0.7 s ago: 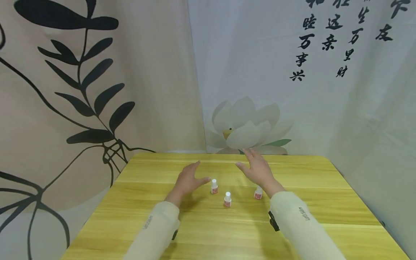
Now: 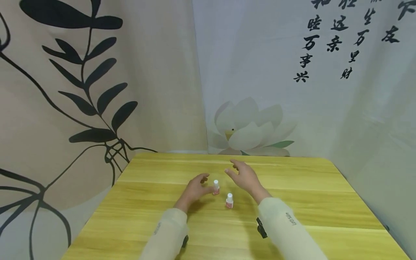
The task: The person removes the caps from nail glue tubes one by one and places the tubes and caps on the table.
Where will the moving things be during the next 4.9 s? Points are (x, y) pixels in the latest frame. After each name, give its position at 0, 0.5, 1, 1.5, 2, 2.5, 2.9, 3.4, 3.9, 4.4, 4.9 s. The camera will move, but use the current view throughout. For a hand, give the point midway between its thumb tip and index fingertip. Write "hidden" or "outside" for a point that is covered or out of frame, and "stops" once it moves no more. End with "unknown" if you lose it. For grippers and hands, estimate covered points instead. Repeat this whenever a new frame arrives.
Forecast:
left hand: (209, 181) (211, 185) (212, 188) (213, 189) (213, 189) (214, 189) (215, 190) (215, 190) (213, 191) stops
right hand: (224, 165) (219, 172) (216, 178) (213, 181) (212, 182) stops

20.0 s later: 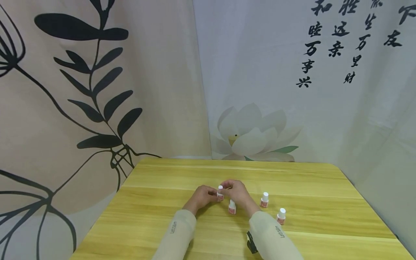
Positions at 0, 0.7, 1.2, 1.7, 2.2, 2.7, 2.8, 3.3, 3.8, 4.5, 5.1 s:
white nail glue cap with brush: (220, 188) (221, 188) (221, 187) (221, 186) (222, 184) (226, 182) (226, 182) (228, 181) (230, 181) (232, 182) (233, 182)
right hand: (216, 188) (216, 188) (216, 188) (216, 186) (218, 183) (221, 181) (221, 181) (224, 181) (225, 180) (228, 180) (229, 180)

